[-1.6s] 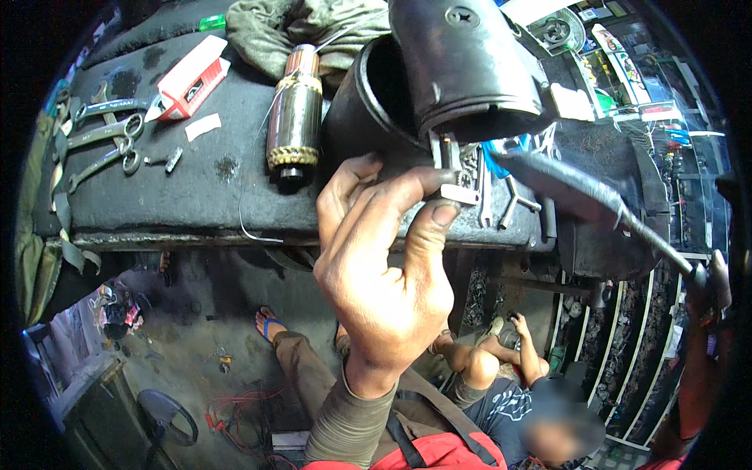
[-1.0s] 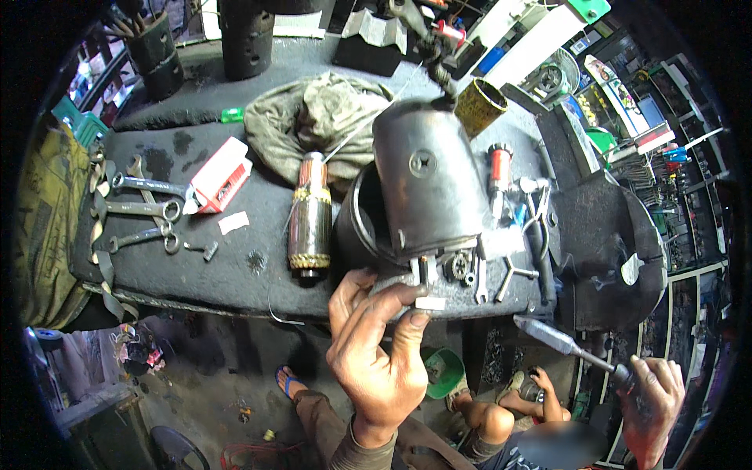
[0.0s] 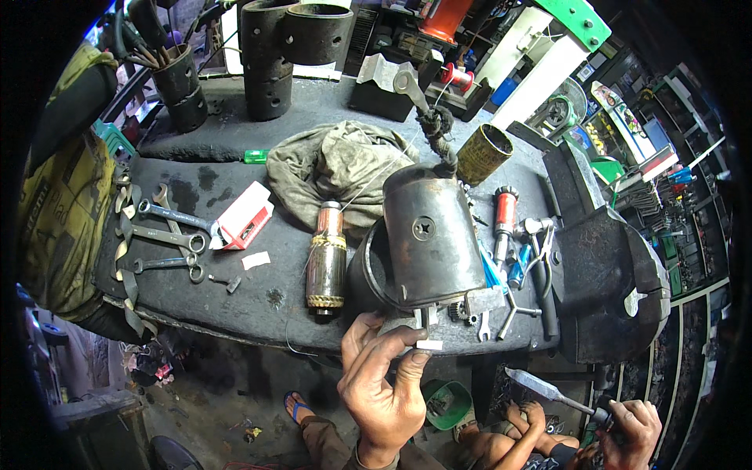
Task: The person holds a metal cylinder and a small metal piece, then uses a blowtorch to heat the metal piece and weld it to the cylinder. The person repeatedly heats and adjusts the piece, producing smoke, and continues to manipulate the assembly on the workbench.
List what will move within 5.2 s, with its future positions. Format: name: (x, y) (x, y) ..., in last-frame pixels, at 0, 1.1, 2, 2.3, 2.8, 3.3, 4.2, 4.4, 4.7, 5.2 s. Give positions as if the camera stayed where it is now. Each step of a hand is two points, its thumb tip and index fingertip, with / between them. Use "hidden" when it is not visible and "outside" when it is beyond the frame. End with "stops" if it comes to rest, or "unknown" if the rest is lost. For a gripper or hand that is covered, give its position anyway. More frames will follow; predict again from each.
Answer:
large soldering iron: (569, 402) (540, 412) (546, 408) (549, 408) (545, 409) (556, 401) (567, 353) (561, 330) (557, 315) (560, 307)
thin solder wire: (320, 235) (320, 235) (320, 235) (320, 235) (320, 235) (304, 262) (328, 247) stops
right hand: (611, 427)/(613, 402) (573, 434)/(575, 413) (570, 435)/(573, 417) (572, 436)/(573, 417) (572, 438)/(573, 419) (579, 431)/(581, 412) (603, 401)/(621, 353) (611, 385)/(629, 329) (614, 371)/(629, 311) (627, 356)/(636, 298)

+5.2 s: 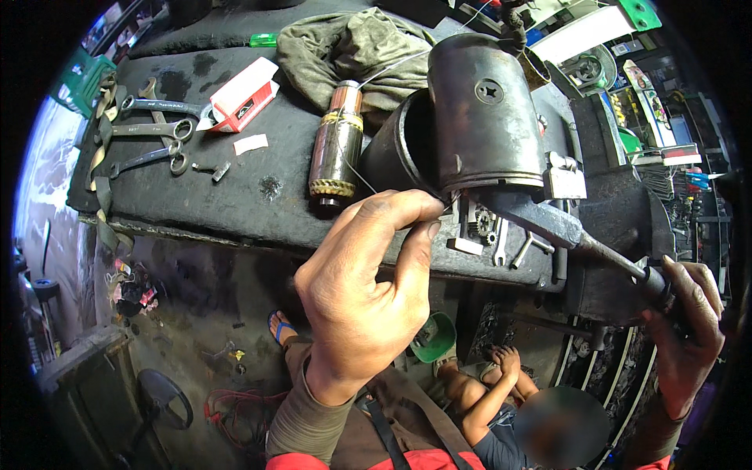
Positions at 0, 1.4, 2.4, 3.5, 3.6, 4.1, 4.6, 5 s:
large soldering iron: (591, 244) (614, 236) (625, 230) (641, 226) stops
thin solder wire: (347, 123) (361, 144) (310, 141) stops
left hand: (422, 227)/(423, 208) (412, 234)/(419, 210) (438, 207)/(447, 166) (484, 252)/(472, 227) (483, 250)/(471, 226) (485, 249)/(469, 228) stops
right hand: (647, 317)/(669, 257) (683, 312)/(699, 269) (688, 323)/(705, 296) (680, 348)/(698, 324) (678, 350)/(696, 326) (681, 352)/(699, 329) (680, 358)/(697, 334) (680, 360)/(697, 337)

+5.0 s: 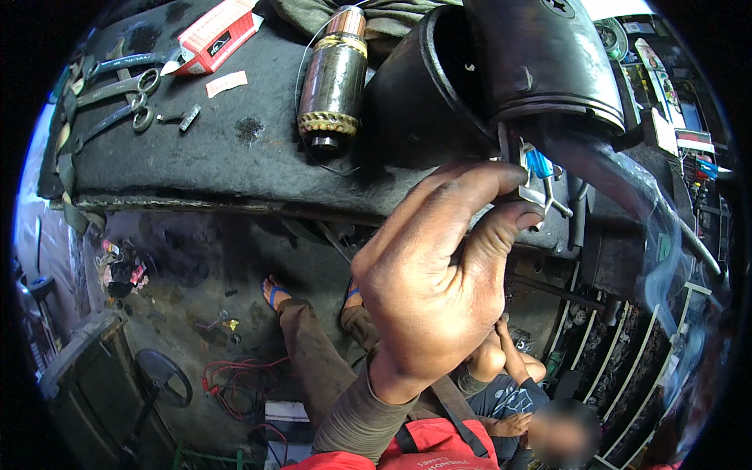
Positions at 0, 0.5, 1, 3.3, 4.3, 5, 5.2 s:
large soldering iron: (658, 206) (653, 208) (650, 220) (612, 314) (608, 309) (733, 257) hidden
left hand: (526, 207)/(508, 181) (523, 207)/(507, 181) (506, 209)/(492, 172) (500, 234)/(479, 202) (497, 235)/(470, 196) (261, 343)/(175, 268) (92, 327)/(54, 255)
right hand: (688, 349)/(705, 328) (688, 350)/(704, 331) (682, 355)/(699, 337) (650, 356)/(667, 323) (640, 355)/(656, 323) (669, 347)/(654, 305) unknown

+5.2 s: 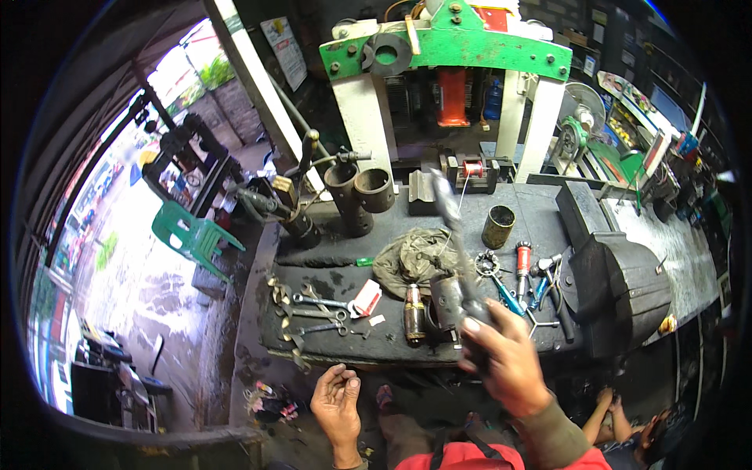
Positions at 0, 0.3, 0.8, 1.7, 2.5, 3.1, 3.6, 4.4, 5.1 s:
large soldering iron: (462, 258) (363, 192) (368, 188) (365, 194) stops
metal motor housing with brushes: (448, 301) (448, 301) (448, 301) (442, 308) (405, 347) (393, 356) (403, 343) (413, 343) (409, 337)
small white paper piece: hidden hidden hidden (456, 332) (435, 375) (431, 376) (406, 367) (443, 368) (495, 360)
left hand: (358, 379)/(343, 366) (328, 368)/(321, 354) (350, 388)/(359, 374) (420, 311)/(463, 294) (388, 377)/(422, 314) (376, 385)/(402, 323) (389, 376)/(410, 323) (397, 378)/(425, 323) (394, 374)/(426, 322)
right hand: (468, 322)/(463, 316) (357, 225)/(367, 225) (356, 223)/(379, 226) (471, 389)/(473, 377) (448, 393)/(460, 346) (441, 394)/(449, 347) (423, 373)/(424, 343) (449, 380)/(458, 347) (498, 368)/(512, 340)

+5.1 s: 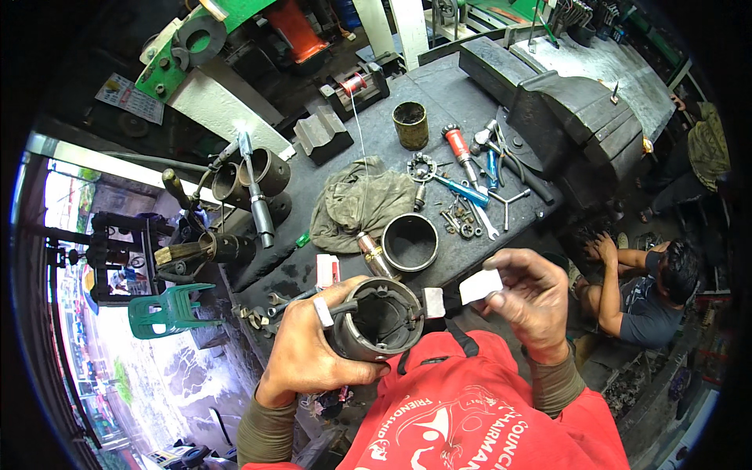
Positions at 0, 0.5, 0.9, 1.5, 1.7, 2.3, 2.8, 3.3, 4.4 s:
metal motor housing with brushes: (374, 321) (362, 324) (370, 290) (394, 306) (395, 304) (411, 270) (395, 285) (367, 265) (394, 258)
small white paper piece: (481, 286) (513, 239) (504, 200) (457, 274) (460, 286) (421, 256) (387, 230) (435, 304) (460, 278)
left hand: (382, 367)/(383, 292) (379, 382)/(367, 288) (339, 268)/(376, 266) (443, 318)/(368, 271) (437, 309)/(359, 273) (438, 278)/(379, 251) (370, 266)/(382, 255) (328, 240)/(362, 233) (356, 240)/(382, 233)
right hand: (488, 301)/(488, 259) (521, 247)/(522, 223) (510, 205)/(510, 188) (465, 276)/(463, 259) (464, 288)/(460, 274) (432, 229)/(430, 223) (387, 236)/(385, 227) (435, 308)/(419, 281) (475, 278)/(479, 270)

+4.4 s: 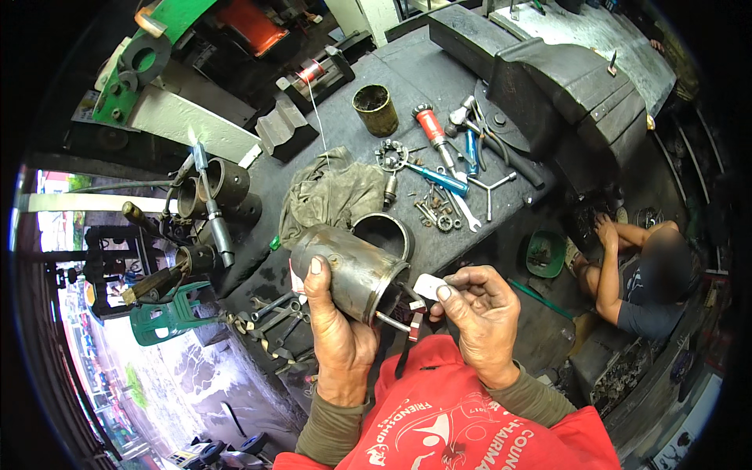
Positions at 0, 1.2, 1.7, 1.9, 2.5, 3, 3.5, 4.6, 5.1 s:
metal motor housing with brushes: (350, 273) (342, 279) (352, 276) (350, 277) (346, 280) (353, 276) (349, 280) (340, 294) (347, 287)
small white paper piece: (430, 287) (409, 289) (420, 291) (414, 290) (408, 292) (412, 291) (413, 297) hidden hidden
left hand: (302, 262)/(339, 243) (310, 270)/(336, 249) (324, 256)/(351, 248) (320, 260)/(342, 244) (310, 264)/(339, 244) (310, 255)/(346, 242) (317, 263)/(349, 248) (306, 281)/(334, 255) (316, 266)/(339, 250)
right hand: (443, 292)/(449, 281) (421, 293)/(429, 293) (428, 292)/(432, 294) (424, 292)/(428, 291) (418, 294)/(422, 293) (424, 300)/(433, 302) (423, 297)/(433, 291) (417, 313)/(407, 310) (413, 308)/(408, 303)

